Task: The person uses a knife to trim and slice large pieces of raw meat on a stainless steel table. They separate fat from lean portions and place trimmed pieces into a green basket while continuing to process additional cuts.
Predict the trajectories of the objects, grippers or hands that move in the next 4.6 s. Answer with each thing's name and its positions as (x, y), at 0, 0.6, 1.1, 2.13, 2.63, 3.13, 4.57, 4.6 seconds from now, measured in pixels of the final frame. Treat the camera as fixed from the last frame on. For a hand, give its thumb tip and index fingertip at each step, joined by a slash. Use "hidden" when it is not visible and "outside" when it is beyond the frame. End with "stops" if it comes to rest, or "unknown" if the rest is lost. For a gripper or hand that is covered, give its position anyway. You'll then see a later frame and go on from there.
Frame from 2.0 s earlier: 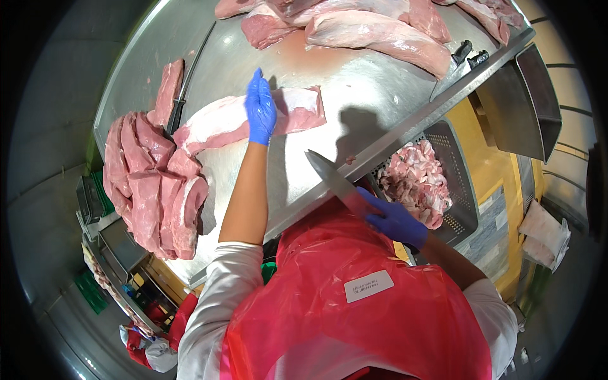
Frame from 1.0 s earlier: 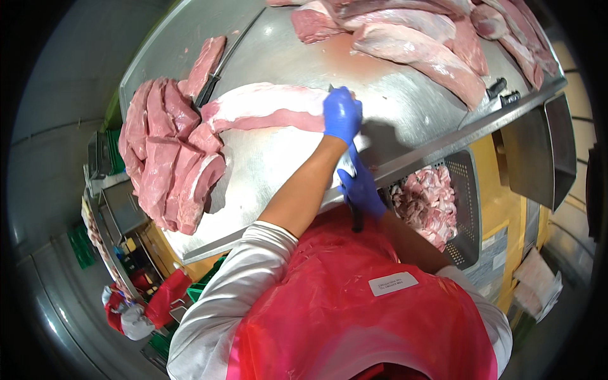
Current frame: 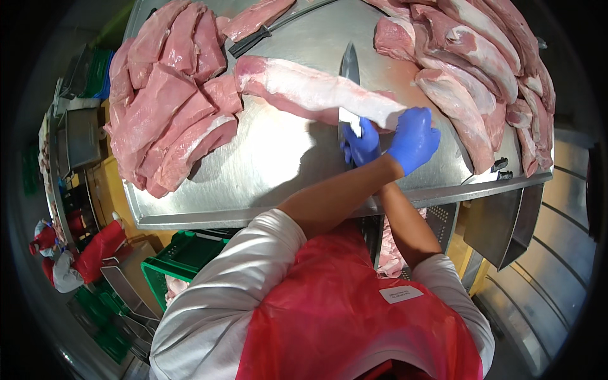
large black-handled butcher knife: (350, 106) (321, 145) (292, 104) (242, 137) (382, 130) (363, 113) (343, 93) (343, 93)
long pork loin: (313, 93) (297, 107) (271, 109) (290, 171) (290, 171) (290, 171) (327, 119) (328, 118)
long strip of white pork fat: (328, 91) (334, 105) (339, 97) (474, 278) (170, 379) (197, 308) hidden hidden
left hand: (432, 123)/(425, 122) (443, 111)/(435, 114) (472, 129)/(464, 132) unknown
right hand: (344, 131)/(351, 115) (312, 157)/(318, 137) (284, 123)/(302, 97) (268, 171)/(266, 139) (382, 147)/(392, 120) (361, 118)/(356, 109) (342, 101)/(352, 76) (341, 99)/(352, 75)

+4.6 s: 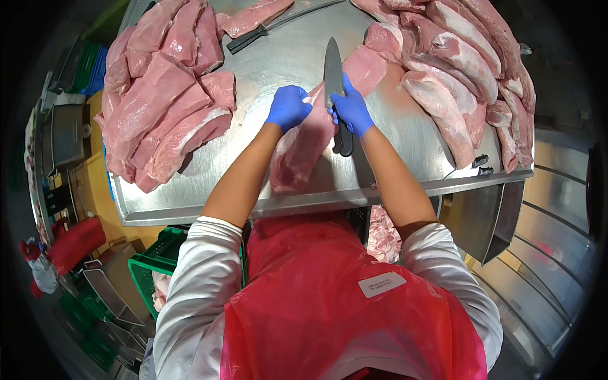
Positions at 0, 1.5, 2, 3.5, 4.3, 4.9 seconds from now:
large black-handled butcher knife: (334, 91) (335, 174) (306, 183) (323, 178) (325, 87) (311, 97)
small fatty pork trimming: (310, 100) (274, 128) (169, 274) hidden hidden hidden
left hand: (307, 105)/(304, 103) (262, 113)/(264, 108) (140, 295)/(123, 286) (285, 160)/(280, 159) (281, 180)/(255, 154) (319, 116)/(308, 108)
right hand: (333, 97)/(343, 76) (342, 177)/(324, 149) (314, 191)/(300, 166) (338, 188)/(324, 163) (343, 103)/(345, 98) (332, 117)/(332, 108)

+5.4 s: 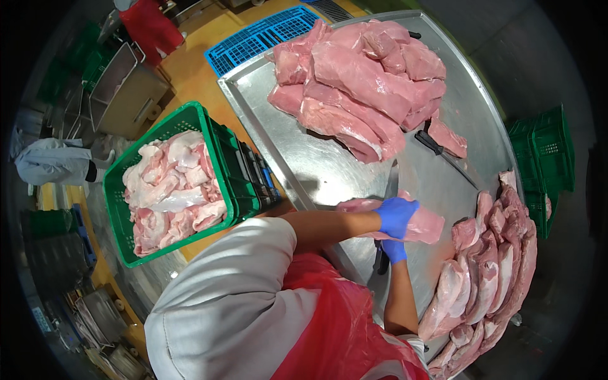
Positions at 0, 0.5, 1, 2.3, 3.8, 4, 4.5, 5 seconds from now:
large black-handled butcher knife: (391, 195) (435, 266) (421, 287) (392, 313) outside outside outside (389, 364)
long pork loin: (385, 216) (281, 78) (304, 142) stops
pork loin with pale fat cap: (444, 297) (444, 297) (444, 297) (444, 297) (433, 307) (423, 303) (427, 309) (417, 246)
left hand: (408, 233)/(410, 210) (278, 56)/(283, 45) (355, 134)/(352, 121) (391, 249)/(411, 247) (428, 277)/(438, 274) (416, 275)/(422, 271) (408, 293)/(431, 289) (380, 235)/(390, 204)
right hand: (381, 230)/(385, 224) (422, 271)/(420, 271) (409, 292)/(407, 293) (377, 315)/(375, 315) (316, 376)/(313, 375) outside outside (379, 364)/(378, 363)

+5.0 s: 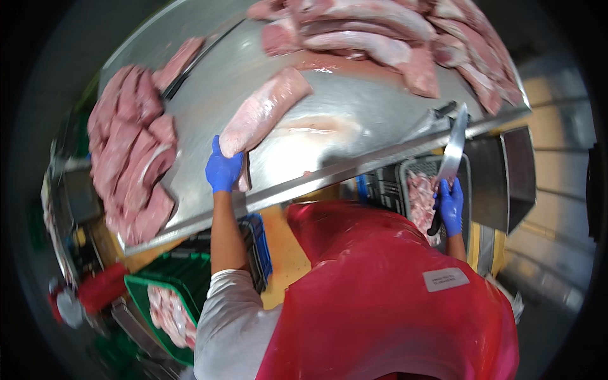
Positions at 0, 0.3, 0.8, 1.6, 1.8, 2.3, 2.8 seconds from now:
large black-handled butcher knife: (449, 166) (410, 136) (378, 126) (324, 87) (346, 89) (338, 107) (297, 100)
pork loin with pale fat cap: (262, 109) (213, 142) (226, 125) (227, 90) (228, 91) (263, 108) (277, 121)
left hand: (245, 151)/(217, 136) (279, 167)/(239, 151) (224, 142)/(219, 107) (262, 133)/(258, 97) (252, 115)/(255, 78) (270, 93)/(235, 92) (261, 92)/(246, 74)
right hand: (443, 180)/(442, 179) (409, 155)/(409, 156) (378, 147)/(379, 151) (339, 103)/(339, 100) (360, 104)/(360, 101) (353, 125)/(349, 107) (309, 116)/(306, 92)

